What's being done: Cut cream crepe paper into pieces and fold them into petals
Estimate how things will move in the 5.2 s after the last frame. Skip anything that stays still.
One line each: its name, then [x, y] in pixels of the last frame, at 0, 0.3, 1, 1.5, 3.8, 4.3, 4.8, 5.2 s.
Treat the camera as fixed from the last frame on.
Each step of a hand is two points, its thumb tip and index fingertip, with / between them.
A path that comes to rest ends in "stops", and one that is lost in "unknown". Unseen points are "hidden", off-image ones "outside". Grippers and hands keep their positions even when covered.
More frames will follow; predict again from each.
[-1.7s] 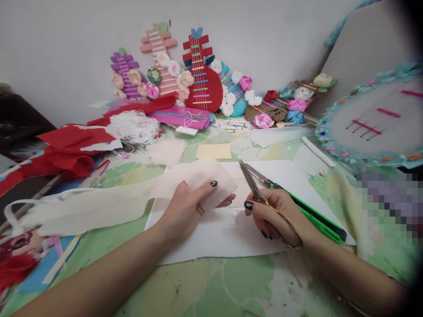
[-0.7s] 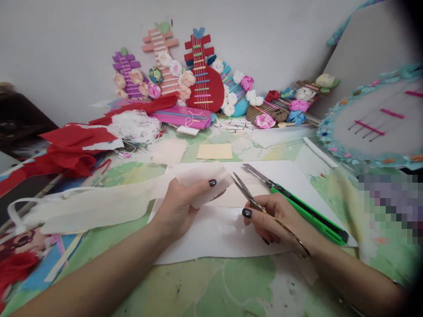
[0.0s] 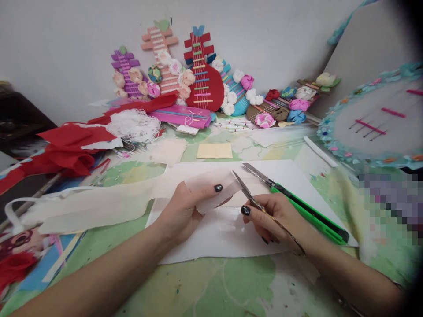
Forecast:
gold-handled scissors: [262, 210] [262, 210] [261, 210] [263, 205] [286, 188] [282, 190] [280, 192] [267, 206]
folded cream crepe paper piece: [215, 188] [215, 188] [215, 188] [214, 187] [241, 189] [240, 190] [243, 203] [253, 250]
right hand: [240, 212]/[248, 224] [240, 214]/[248, 225] [238, 216]/[250, 227] [241, 207]/[248, 223] [265, 178]/[268, 179] [262, 180]/[263, 181] [259, 189]/[261, 192] [250, 223]/[247, 212]

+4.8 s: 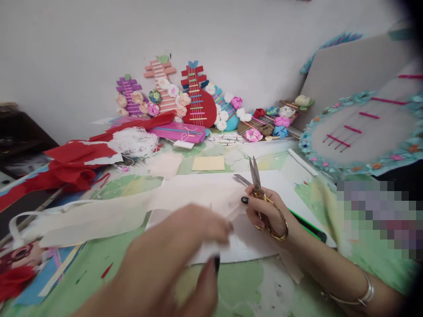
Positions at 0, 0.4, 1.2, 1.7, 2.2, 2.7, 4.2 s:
gold-handled scissors: [262, 198] [251, 212] [257, 202] [248, 217] stops
folded cream crepe paper piece: [231, 210] [239, 251] [221, 242] [217, 227] [212, 218] [208, 221] [204, 216]
left hand: [214, 244]/[220, 221] [248, 240]/[242, 214] [235, 219]/[224, 220] [223, 200]/[226, 205] [215, 191]/[213, 197] [212, 191]/[208, 190] [212, 192]/[208, 191]
right hand: [244, 197]/[247, 199] [237, 227]/[235, 217] [238, 205]/[238, 214] [231, 230]/[242, 238] [233, 227]/[233, 228] [235, 226]/[231, 225] [236, 224]/[238, 234]

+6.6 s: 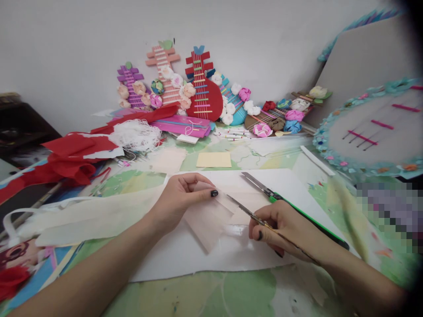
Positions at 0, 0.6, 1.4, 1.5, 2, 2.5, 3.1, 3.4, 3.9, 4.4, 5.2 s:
gold-handled scissors: [262, 223] [263, 219] [258, 223] [258, 225] [258, 225] [258, 225] [258, 231] stops
folded cream crepe paper piece: [209, 219] [209, 220] [212, 224] [213, 225] [215, 227] [215, 227] [220, 235] [220, 237] [220, 237] [221, 237] [223, 247]
left hand: [218, 192]/[213, 190] [219, 192]/[214, 190] [223, 196]/[218, 191] [224, 198]/[219, 193] [226, 200]/[222, 195] [226, 200]/[222, 194] [231, 208]/[228, 192] [231, 210]/[229, 193] [232, 210]/[230, 195] [232, 211]/[230, 194] [239, 220]/[234, 198]
right hand: [244, 233]/[257, 245] [247, 230]/[257, 240] [243, 237]/[254, 246] [242, 238]/[253, 246] [241, 237]/[251, 246] [241, 239]/[257, 247] [239, 249]/[264, 248] [239, 248]/[266, 244] [234, 244]/[263, 249] [239, 246]/[264, 248] [237, 252]/[266, 249]

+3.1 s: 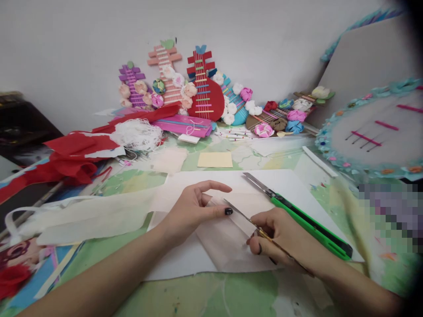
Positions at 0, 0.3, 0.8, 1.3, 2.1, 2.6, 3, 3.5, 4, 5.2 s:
gold-handled scissors: [260, 232] [260, 231] [260, 232] [261, 232] [260, 235] [260, 233] [261, 233] [259, 233] [258, 233] [273, 205]
folded cream crepe paper piece: [221, 236] [222, 238] [222, 238] [222, 239] [225, 248] [223, 243] [223, 242] [223, 245] [224, 245] [218, 215]
left hand: [233, 209]/[230, 192] [233, 211]/[231, 194] [234, 211]/[232, 195] [234, 212]/[231, 195] [242, 221]/[236, 199] [233, 207]/[236, 191] [232, 205]/[234, 189] [234, 207]/[236, 192] [235, 208]/[237, 193] [218, 185]/[216, 174]
right hand: [241, 251]/[266, 249] [240, 250]/[268, 246] [236, 246]/[265, 250] [241, 248]/[266, 250] [238, 254]/[268, 251] [239, 251]/[270, 248] [239, 251]/[269, 249] [237, 251]/[269, 250] [235, 248]/[266, 251] [254, 201]/[251, 206]

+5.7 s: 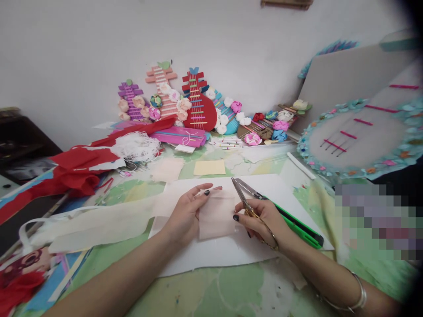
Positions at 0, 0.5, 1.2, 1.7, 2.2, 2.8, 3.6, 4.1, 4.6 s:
gold-handled scissors: [251, 210] [256, 200] [263, 187] [300, 153] [261, 169] [244, 196] [238, 201] stops
folded cream crepe paper piece: [217, 217] [216, 200] [246, 219] [244, 243] [224, 193] [203, 165] [205, 165] [205, 165] hidden
left hand: [212, 193]/[211, 185] [202, 181]/[206, 180] [233, 275]/[245, 262] [228, 230]/[220, 200] [230, 192]/[226, 189] [213, 160]/[208, 164] [218, 160]/[216, 163] [217, 160]/[214, 161] unknown
right hand: [236, 217]/[235, 215] [242, 203]/[242, 203] [249, 183]/[249, 187] [286, 140]/[276, 148] [252, 157]/[242, 166] [225, 198]/[227, 207] [221, 206]/[223, 209] stops

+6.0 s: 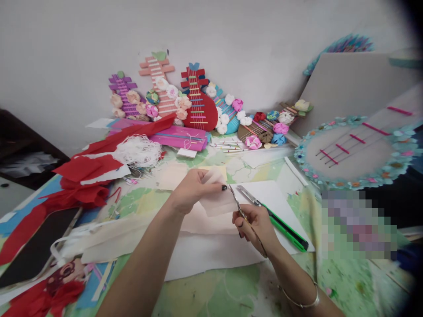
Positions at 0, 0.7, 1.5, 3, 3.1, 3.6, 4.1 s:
gold-handled scissors: [245, 217] [246, 217] [248, 211] [240, 217] [240, 217] [246, 212] [246, 208]
folded cream crepe paper piece: [217, 195] [222, 198] [218, 195] [209, 190] stops
left hand: [227, 189]/[222, 189] [236, 194]/[231, 194] [230, 189]/[224, 189] [218, 179]/[213, 180] [218, 179]/[213, 180] [217, 178]/[212, 180] [218, 175]/[212, 178]
right hand: [230, 221]/[237, 227] [234, 219]/[240, 227] [237, 216]/[241, 221] [226, 223]/[237, 228] [226, 224]/[236, 228] [233, 216]/[239, 222] [234, 205]/[234, 212]

